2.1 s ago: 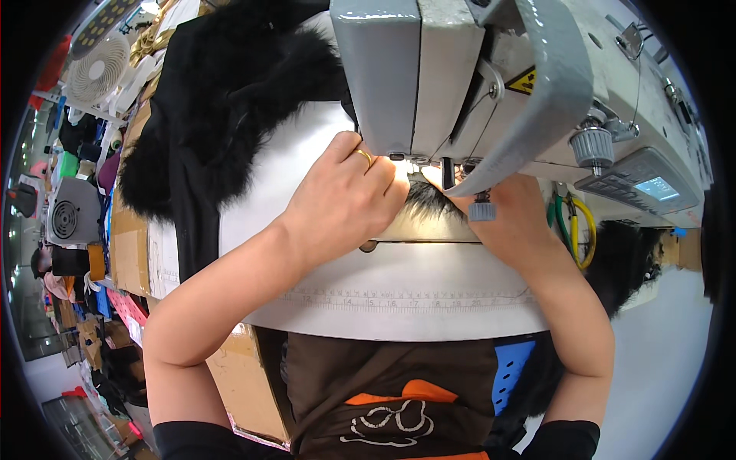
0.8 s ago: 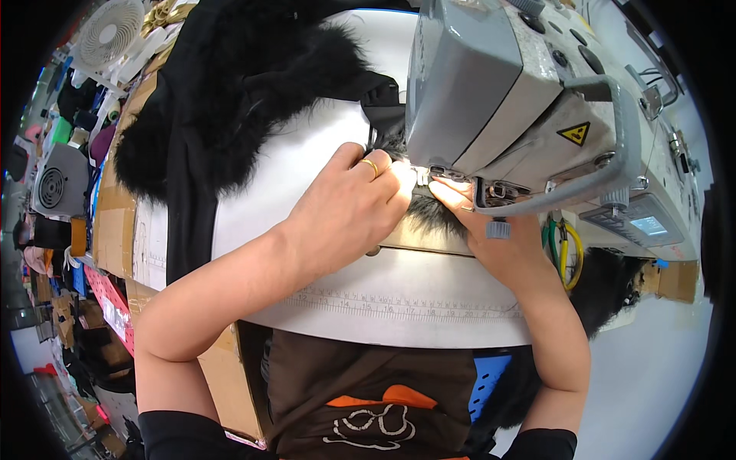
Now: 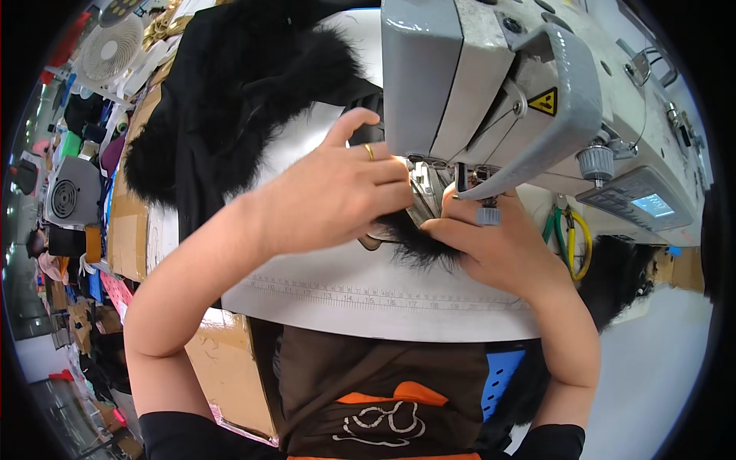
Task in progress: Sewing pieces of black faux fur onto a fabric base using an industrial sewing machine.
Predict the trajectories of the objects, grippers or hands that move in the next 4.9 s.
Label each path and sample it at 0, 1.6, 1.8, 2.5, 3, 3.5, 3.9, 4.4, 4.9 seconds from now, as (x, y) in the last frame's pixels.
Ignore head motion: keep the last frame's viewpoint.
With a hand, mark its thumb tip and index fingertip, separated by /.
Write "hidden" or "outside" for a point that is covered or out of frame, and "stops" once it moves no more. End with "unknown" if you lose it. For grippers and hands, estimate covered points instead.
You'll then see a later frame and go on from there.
black fur-trimmed garment: (253, 92) (260, 90) (258, 86) (262, 85) (259, 85) (254, 83) (256, 85) (233, 86) (171, 174)
left hand: (381, 214)/(396, 200) (376, 202)/(389, 181) (378, 206)/(386, 191) (382, 205)/(390, 196) (389, 203)/(397, 195) (387, 201)/(391, 195) (387, 201)/(392, 195) (284, 144)/(284, 132) (223, 261)/(243, 226)
right hand: (464, 243)/(432, 225) (461, 212)/(428, 186) (461, 211)/(431, 188) (458, 203)/(458, 194) (474, 212)/(475, 213) (476, 207)/(476, 209) (476, 210)/(476, 212) (489, 205)/(483, 193) (446, 220)/(438, 195)

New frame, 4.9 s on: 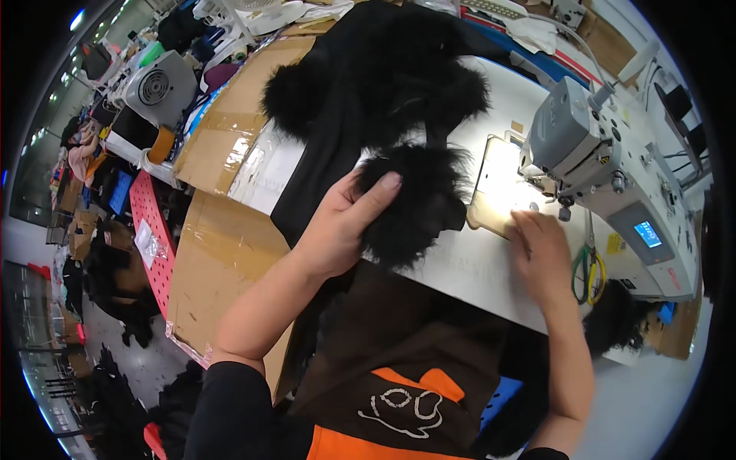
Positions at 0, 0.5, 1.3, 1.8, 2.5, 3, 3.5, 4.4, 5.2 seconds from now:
black fur-trimmed garment: (379, 103) (376, 111) (355, 107) (358, 81) (380, 96) (387, 100) (421, 90) (412, 85) (416, 108)
black faux fur cuff: (613, 316) (613, 316) (613, 316) (613, 316) (613, 316) (613, 316) (613, 316) (613, 316) (632, 308)
left hand: (398, 182)/(410, 169) (414, 313)/(423, 295) (413, 304)/(404, 286) (298, 86)/(269, 63) (428, 225)/(423, 213) (425, 225)/(412, 209) (369, 88)/(378, 89) (429, 121)/(410, 87) (467, 259)/(482, 238)
right hand: (516, 230)/(514, 211) (460, 303)/(466, 283) (445, 318)/(453, 290) (463, 281)/(463, 270) (427, 279)/(440, 239) (421, 300)/(438, 261) (453, 325)/(438, 298) (475, 282)/(442, 256) (633, 315)/(633, 308)

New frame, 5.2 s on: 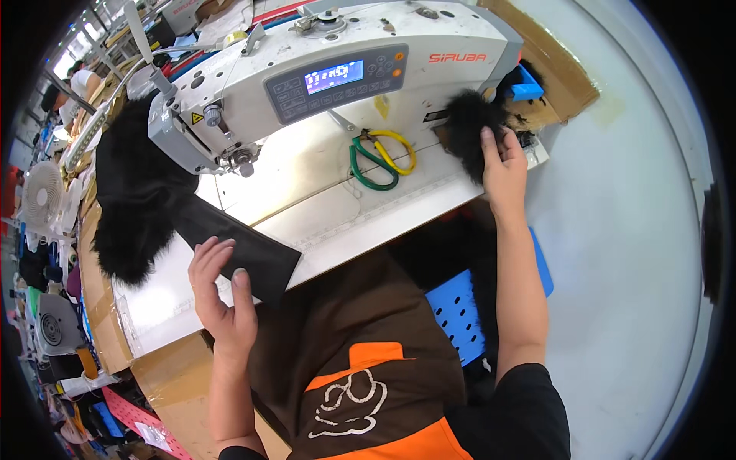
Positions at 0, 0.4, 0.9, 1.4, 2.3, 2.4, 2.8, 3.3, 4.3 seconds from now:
black faux fur cuff: hidden (463, 131) (520, 135) (394, 235) (372, 274) (373, 274) (366, 282) (389, 261) (384, 307)
black faux fur cuff: (471, 127) (437, 142) (439, 136) stops
left hand: (240, 270)/(230, 249) (299, 274)/(300, 266) (311, 290)/(309, 274) (378, 275)/(384, 256) (373, 287)/(361, 299) (373, 287)/(365, 298) (356, 292)/(360, 291) (361, 320)/(366, 305) (365, 331)/(365, 323)
right hand: (481, 131)/(479, 124) (454, 131)/(451, 124) (533, 131)/(528, 115) (439, 229)/(408, 214) (386, 301)/(389, 298) (383, 304)/(390, 303) (377, 313)/(381, 306) (406, 244)/(379, 263) (390, 298)/(392, 313)

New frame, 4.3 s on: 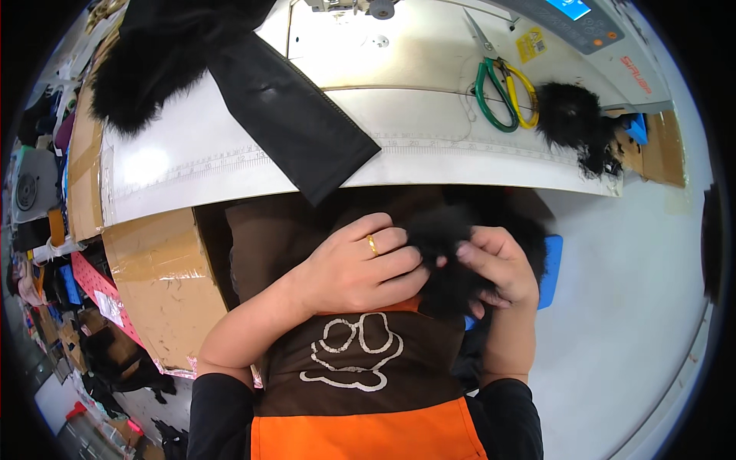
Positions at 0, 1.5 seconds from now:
black faux fur cuff: (444, 255) (456, 211)
left hand: (408, 272)/(417, 266) (412, 263)/(422, 244)
right hand: (455, 248)/(447, 266) (499, 209)/(475, 202)

